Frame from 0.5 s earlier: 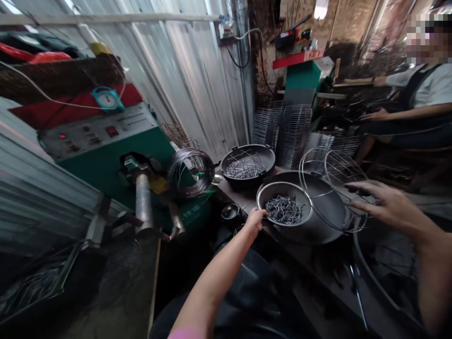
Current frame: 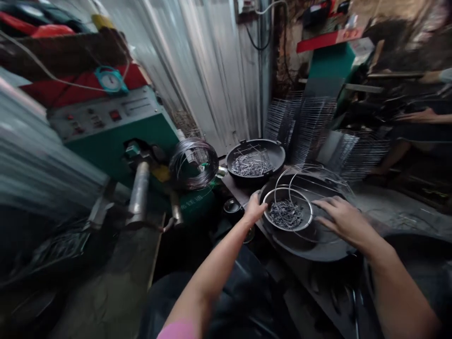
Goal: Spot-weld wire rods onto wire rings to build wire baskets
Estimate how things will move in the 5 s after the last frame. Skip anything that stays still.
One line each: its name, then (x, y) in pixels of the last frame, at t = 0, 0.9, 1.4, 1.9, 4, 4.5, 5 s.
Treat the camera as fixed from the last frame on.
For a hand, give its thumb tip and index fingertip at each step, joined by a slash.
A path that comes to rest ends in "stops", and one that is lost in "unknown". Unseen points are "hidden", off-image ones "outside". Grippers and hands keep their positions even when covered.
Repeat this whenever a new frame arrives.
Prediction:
round wire basket rack: (314, 202) (197, 260) (198, 246) (193, 232) (183, 292) (181, 280) (169, 283)
thin wire ring: hidden hidden hidden hidden hidden (210, 219) (216, 204)
left hand: (266, 207)/(264, 194) (134, 292)/(134, 295) (222, 297)/(225, 282) (237, 261)/(241, 256) (152, 297)/(152, 283) (149, 294)/(149, 288) (140, 307)/(129, 292)
right hand: (315, 214)/(309, 204) (207, 272)/(199, 265) (206, 256)/(199, 249) (201, 241)/(193, 234) unknown

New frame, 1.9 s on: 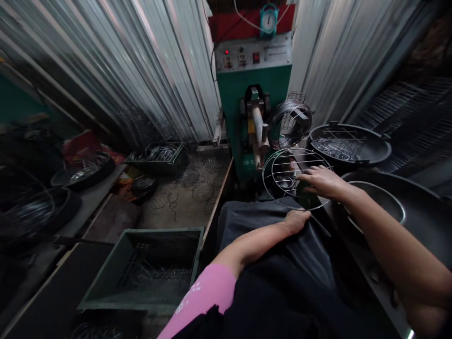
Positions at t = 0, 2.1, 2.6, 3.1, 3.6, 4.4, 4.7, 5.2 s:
round wire basket rack: (297, 178) (260, 217) (261, 209) (257, 205) (258, 214) (271, 193) (269, 193) (266, 197)
thin wire ring: hidden hidden (311, 176) (324, 166) (329, 139) hidden hidden hidden
left hand: (309, 221)/(311, 220) (241, 208)/(237, 201) (241, 205)/(235, 202) (239, 208)/(229, 197) (241, 213)/(235, 198) (254, 201)/(243, 184) stops

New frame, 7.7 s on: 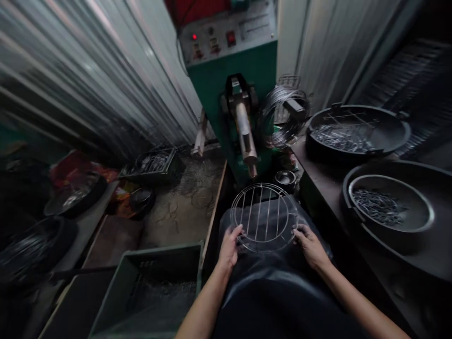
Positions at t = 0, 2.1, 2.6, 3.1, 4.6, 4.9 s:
round wire basket rack: (263, 218) hidden hidden hidden (228, 215) (231, 215)
handful of short bent wire pieces: hidden hidden hidden hidden (397, 204) (304, 227)
right hand: (292, 229)/(292, 229) (385, 211)/(385, 206) (377, 221)/(373, 207) (377, 209)/(373, 202) (387, 197)/(391, 194) (300, 227)/(297, 220)

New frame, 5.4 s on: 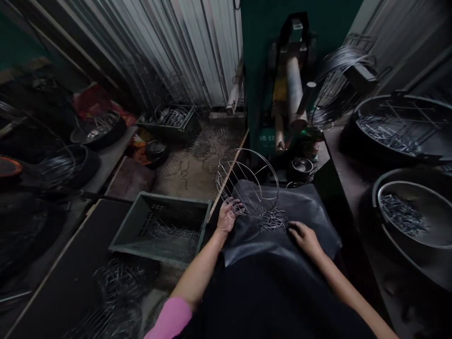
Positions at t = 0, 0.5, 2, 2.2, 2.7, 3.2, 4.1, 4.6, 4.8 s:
round wire basket rack: (247, 183) (246, 183) (280, 194) (272, 193) (258, 164) (264, 167) (271, 162) (274, 161) (275, 160)
short bent wire rod: hidden hidden hidden hidden hidden hidden (308, 213) (323, 210) (318, 209)
left hand: (232, 204)/(231, 199) (231, 203)/(231, 198) (250, 195)/(247, 192) (245, 199)/(241, 190) (235, 178)/(226, 166) (245, 174)/(238, 165) (253, 172)/(245, 168) (252, 163)/(248, 168) (253, 157)/(246, 163)
right hand: (291, 228)/(287, 224) (289, 215)/(283, 211) (297, 226)/(292, 228) (297, 231)/(291, 231) (299, 222)/(295, 224) (301, 220)/(297, 222) (306, 215)/(309, 218) (321, 208)/(320, 208) (318, 209)/(317, 205)

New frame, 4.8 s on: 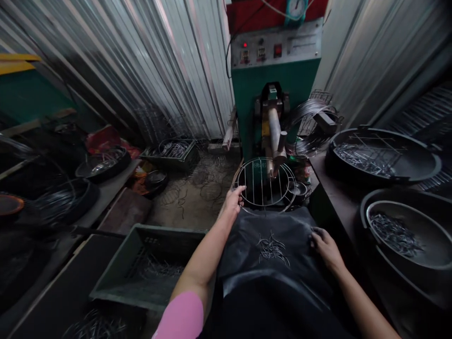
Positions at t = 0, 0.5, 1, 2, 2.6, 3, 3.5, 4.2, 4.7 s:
round wire basket rack: (266, 186) (263, 183) (263, 184) (265, 181) (264, 174) stops
short bent wire rod: (312, 232) (310, 227) (307, 232) (301, 201) (281, 187) (280, 184) (279, 180) (283, 178) hidden
left hand: (246, 185)/(240, 190) (245, 180)/(239, 185) (245, 179)/(239, 184) (247, 177)/(241, 181) (246, 170)/(240, 175) (246, 166)/(239, 173) (245, 165)/(239, 173) (245, 168)/(240, 175) (244, 167)/(240, 176)
right hand: (311, 231)/(311, 228) (306, 230)/(307, 229) (303, 233)/(304, 233) (305, 202)/(303, 201) (278, 187)/(277, 189) (278, 185)/(277, 186) (277, 182)/(275, 183) (285, 179)/(282, 179) (304, 228)/(299, 226)

